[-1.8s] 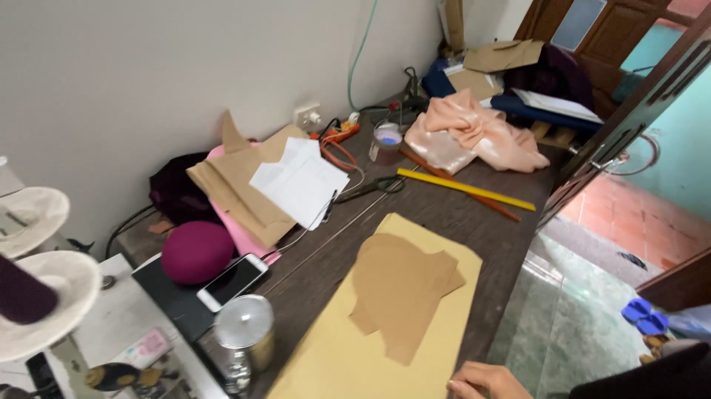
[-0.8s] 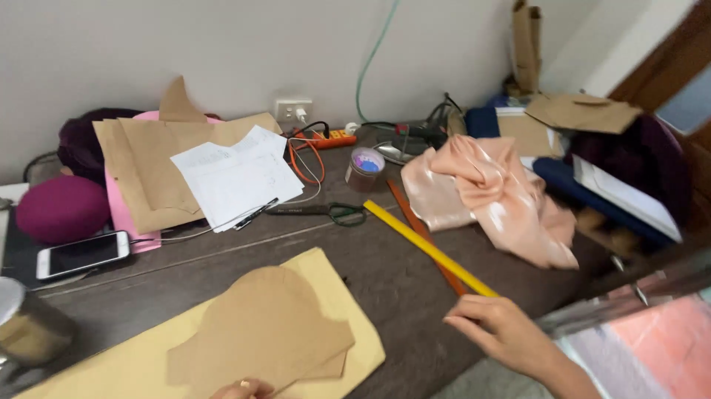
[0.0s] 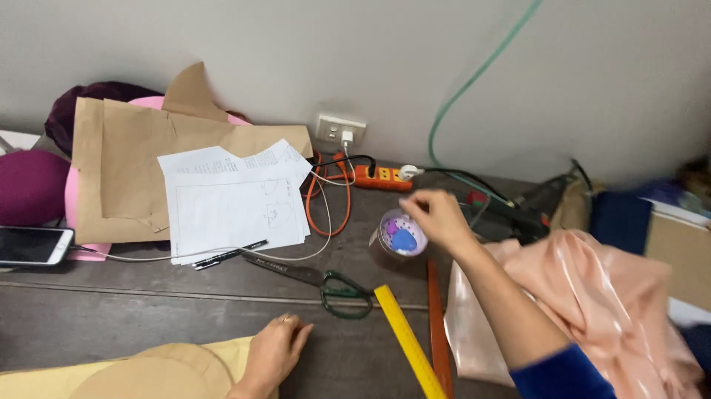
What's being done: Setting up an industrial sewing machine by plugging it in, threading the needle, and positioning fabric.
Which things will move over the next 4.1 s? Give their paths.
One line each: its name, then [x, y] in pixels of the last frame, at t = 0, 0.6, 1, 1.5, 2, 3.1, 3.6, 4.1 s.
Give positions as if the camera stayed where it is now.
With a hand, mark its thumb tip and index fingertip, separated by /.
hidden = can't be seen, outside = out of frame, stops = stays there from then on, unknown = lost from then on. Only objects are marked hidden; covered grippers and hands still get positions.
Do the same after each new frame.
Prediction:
white phone charger: [347, 137] [349, 136] [347, 134] [348, 133] [334, 164] [333, 169] [330, 171] [360, 170]
left hand: [309, 328]/[296, 340] [320, 312]/[311, 323] stops
right hand: [401, 201]/[408, 213] [345, 138]/[361, 143] [336, 132]/[359, 131] [337, 137]/[359, 135] [336, 141]/[351, 149] [335, 174]/[332, 165] [328, 177]/[330, 157] [360, 172]/[361, 165]

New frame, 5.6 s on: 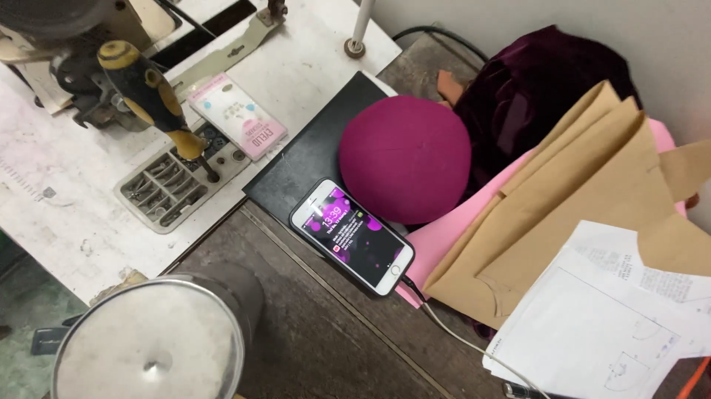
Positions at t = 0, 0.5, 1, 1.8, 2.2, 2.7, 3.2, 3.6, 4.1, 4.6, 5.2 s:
orange power strip plug: [698, 302] [698, 302] [698, 302] [698, 302] [698, 302] [698, 302] [698, 302] [698, 302] [698, 302] outside outside

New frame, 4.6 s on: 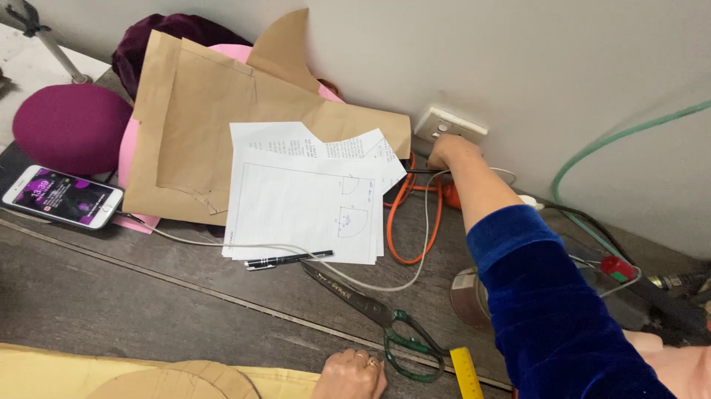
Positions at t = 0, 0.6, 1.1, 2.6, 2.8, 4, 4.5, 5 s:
orange power strip plug: [436, 162] [437, 157] [448, 147] [456, 142] [458, 143] [455, 157] [455, 157] hidden
left hand: [382, 367]/[367, 381] [383, 369]/[368, 380] [384, 370]/[369, 381] [385, 371]/[369, 383] [384, 371]/[369, 385] outside unknown
right hand: [434, 166]/[442, 160] [433, 171]/[448, 166] [442, 154]/[457, 163] [452, 148]/[459, 155] [456, 151]/[460, 153] outside/[411, 397] outside outside

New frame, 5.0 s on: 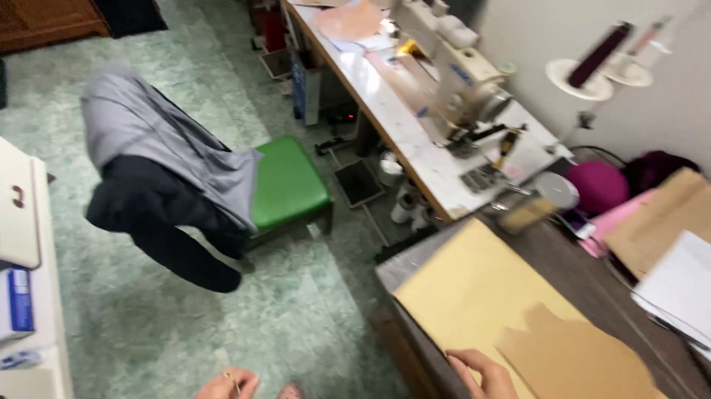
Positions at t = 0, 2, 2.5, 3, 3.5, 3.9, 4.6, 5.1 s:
left hand: [243, 366]/[240, 374] [352, 52]/[350, 55] unknown
right hand: [453, 359]/[447, 357] [381, 77]/[380, 83] unknown

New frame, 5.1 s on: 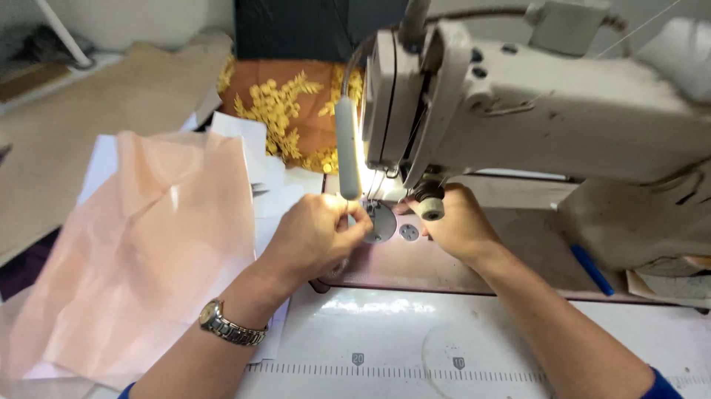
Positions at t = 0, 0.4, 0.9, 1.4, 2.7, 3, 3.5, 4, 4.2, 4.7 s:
red thread snips: [259, 191] [259, 191] [259, 191] hidden hidden hidden [274, 186] [251, 156] [242, 144] [481, 278]
thin white sewing thread: [369, 206] [367, 210] [380, 232] hidden hidden hidden hidden hidden hidden hidden
left hand: [368, 229]/[361, 241] [355, 214]/[351, 229] [370, 229]/[371, 237] [367, 262]/[367, 264] [307, 231]/[317, 227] [384, 260]/[398, 257] [392, 272]/[396, 267] [391, 262]/[388, 261] [392, 259]/[385, 261] [397, 268]/[391, 271]
right hand: [406, 205]/[411, 224] [407, 208]/[413, 230] [383, 239]/[383, 232] [452, 293]/[451, 270] outside [144, 126]/[148, 129] [253, 214]/[251, 189] [256, 195]/[260, 184] [238, 158]/[249, 153] [480, 297]/[482, 289]

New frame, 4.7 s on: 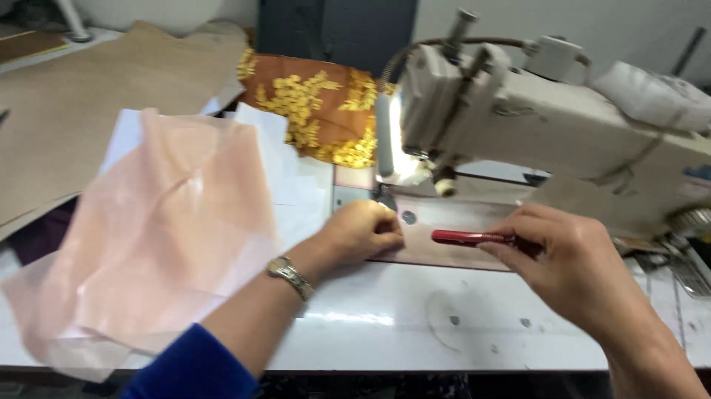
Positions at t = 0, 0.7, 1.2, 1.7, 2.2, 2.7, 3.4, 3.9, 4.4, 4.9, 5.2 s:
red thread snips: [478, 238] [483, 219] [463, 205] [448, 212] [432, 218] [455, 208] [463, 203] [448, 208] [464, 208] [481, 208] [481, 208]
thin white sewing thread: hidden [401, 226] [393, 220] [397, 216] [398, 223] [389, 215] [381, 184] [382, 184] [387, 186] stops
left hand: [401, 239]/[395, 242] [406, 240]/[393, 246] [397, 229]/[384, 236] [386, 220]/[383, 220] [389, 224]/[391, 218] [388, 220]/[379, 225] [372, 185]/[357, 197] [372, 183]/[356, 195] [376, 185]/[359, 197] [380, 185]/[371, 194] [378, 185]/[370, 192]
right hand: [483, 246]/[484, 241] [475, 222]/[475, 217] [451, 216]/[451, 214] [419, 216]/[410, 222] [414, 230]/[422, 233] [435, 223]/[453, 227] [448, 213]/[467, 209] [447, 213]/[466, 210] [405, 192]/[405, 195] [385, 190]/[394, 190] [383, 191]/[392, 190]

